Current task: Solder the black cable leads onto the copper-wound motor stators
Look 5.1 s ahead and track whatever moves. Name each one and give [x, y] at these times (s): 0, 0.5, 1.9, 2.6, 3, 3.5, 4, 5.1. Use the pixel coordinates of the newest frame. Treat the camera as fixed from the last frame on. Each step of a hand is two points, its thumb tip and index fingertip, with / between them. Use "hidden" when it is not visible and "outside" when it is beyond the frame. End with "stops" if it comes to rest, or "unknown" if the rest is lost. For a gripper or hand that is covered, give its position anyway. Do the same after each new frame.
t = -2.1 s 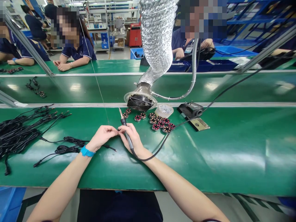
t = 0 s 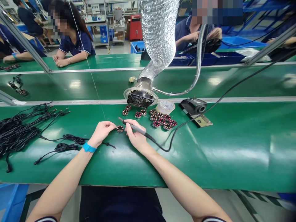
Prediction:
grey corded soldering iron: [135, 128] [125, 129] [127, 129] [139, 130] [138, 130] [140, 129] [130, 129] [124, 130]
right hand: [127, 124]/[124, 122] [121, 127]/[116, 120] [118, 133]/[118, 121] [132, 125]/[128, 128] [130, 126]/[127, 128] [132, 125]/[128, 127] [124, 125]/[121, 121] [120, 129]/[115, 122]

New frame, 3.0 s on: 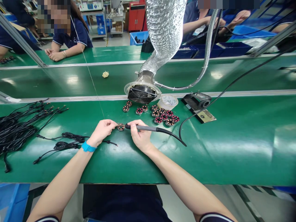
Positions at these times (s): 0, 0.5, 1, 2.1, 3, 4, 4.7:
grey corded soldering iron: [140, 128] [142, 127] [132, 126] [125, 127] [125, 127] [127, 126] [140, 128]
right hand: [132, 123]/[128, 126] [134, 122]/[129, 125] [125, 122]/[122, 119] [121, 127]/[116, 120] [121, 127]/[117, 119] [122, 129]/[120, 118] [132, 123]/[130, 124]

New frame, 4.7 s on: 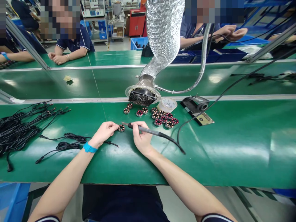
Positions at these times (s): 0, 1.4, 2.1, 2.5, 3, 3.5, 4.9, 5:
grey corded soldering iron: [141, 129] [141, 131] [129, 128] [129, 127] [130, 125] [129, 127] [124, 128] [125, 128]
copper-wound motor stator: [121, 128] [121, 128] [121, 128] [121, 126] [123, 125] [122, 126] [115, 123] [114, 121]
thin solder wire: [98, 90] [99, 93] [97, 87] [94, 80] [94, 78] [94, 80] [90, 73] [90, 71]
left hand: [121, 125]/[118, 130] [121, 126]/[118, 130] [121, 125]/[116, 130] [120, 123]/[115, 129] [119, 122]/[114, 128] [118, 126]/[115, 128] [121, 124]/[118, 123] [119, 122]/[116, 122]
right hand: [133, 124]/[131, 125] [134, 125]/[131, 128] [122, 130]/[122, 117] [121, 130]/[121, 117] [124, 128]/[123, 115] [124, 129]/[122, 117] [122, 131]/[118, 119] [122, 130]/[118, 119]

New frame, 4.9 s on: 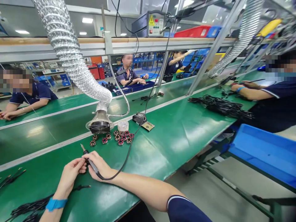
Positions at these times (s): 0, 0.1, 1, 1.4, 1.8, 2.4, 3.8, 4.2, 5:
grey corded soldering iron: [91, 163] [91, 163] [131, 145] [129, 151] [99, 167] [95, 161] [97, 161] stops
copper-wound motor stator: [87, 162] [86, 160] [83, 152] stops
copper-wound motor stator: hidden hidden [126, 143] [125, 150] [94, 170] [90, 166] [93, 163] [92, 165] [94, 162]
bundled black cable: [32, 207] [31, 207] [28, 212] [30, 200] [20, 192] stops
thin solder wire: [46, 126] [46, 125] [6, 128] [14, 124] [42, 125] [50, 124] [49, 127] [45, 128] [46, 127]
left hand: [87, 160]/[86, 160] [84, 158]/[83, 160] [27, 206]/[28, 206] [14, 204]/[19, 203] [64, 171]/[66, 175] [85, 163]/[84, 171] [92, 164]/[88, 172] [86, 159]/[84, 167] [93, 163]/[88, 169]
right hand: [89, 167]/[82, 157] [89, 165]/[82, 156] [128, 146]/[124, 141] [125, 152]/[122, 146] [99, 172]/[91, 169] [92, 172]/[85, 162] [91, 170]/[88, 158] stops

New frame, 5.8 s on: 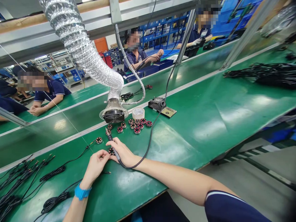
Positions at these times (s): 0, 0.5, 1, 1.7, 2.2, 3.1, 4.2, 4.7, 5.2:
thin solder wire: [66, 117] [66, 124] [67, 120] [68, 120] [66, 122] [62, 121] [79, 120] [79, 120] [76, 120]
left hand: [112, 153]/[110, 158] [106, 149]/[106, 151] [109, 151]/[109, 155] [107, 148]/[107, 153] [107, 147]/[107, 154] [110, 156]/[107, 160] [102, 159]/[103, 164] [93, 153]/[91, 144] [71, 146]/[65, 148]

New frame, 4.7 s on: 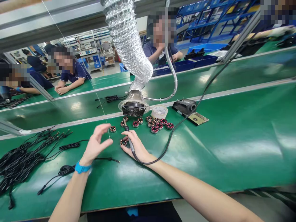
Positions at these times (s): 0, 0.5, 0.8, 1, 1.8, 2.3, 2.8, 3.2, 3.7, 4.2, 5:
bundled black cable: [67, 170] [67, 170] [67, 170] [67, 170] [67, 170] [67, 170] [67, 170] [72, 166] stops
thin solder wire: [100, 104] [97, 104] [97, 104] [97, 105] [87, 112] [87, 109] [90, 110] [92, 108] stops
left hand: [110, 139]/[108, 130] [89, 127]/[83, 127] [92, 127]/[87, 127] [112, 135]/[111, 133] [106, 138]/[104, 144] [109, 135]/[109, 138] [116, 165]/[116, 163] [118, 147]/[115, 148] [120, 146]/[119, 153] [120, 142]/[119, 145] [122, 147]/[119, 151]

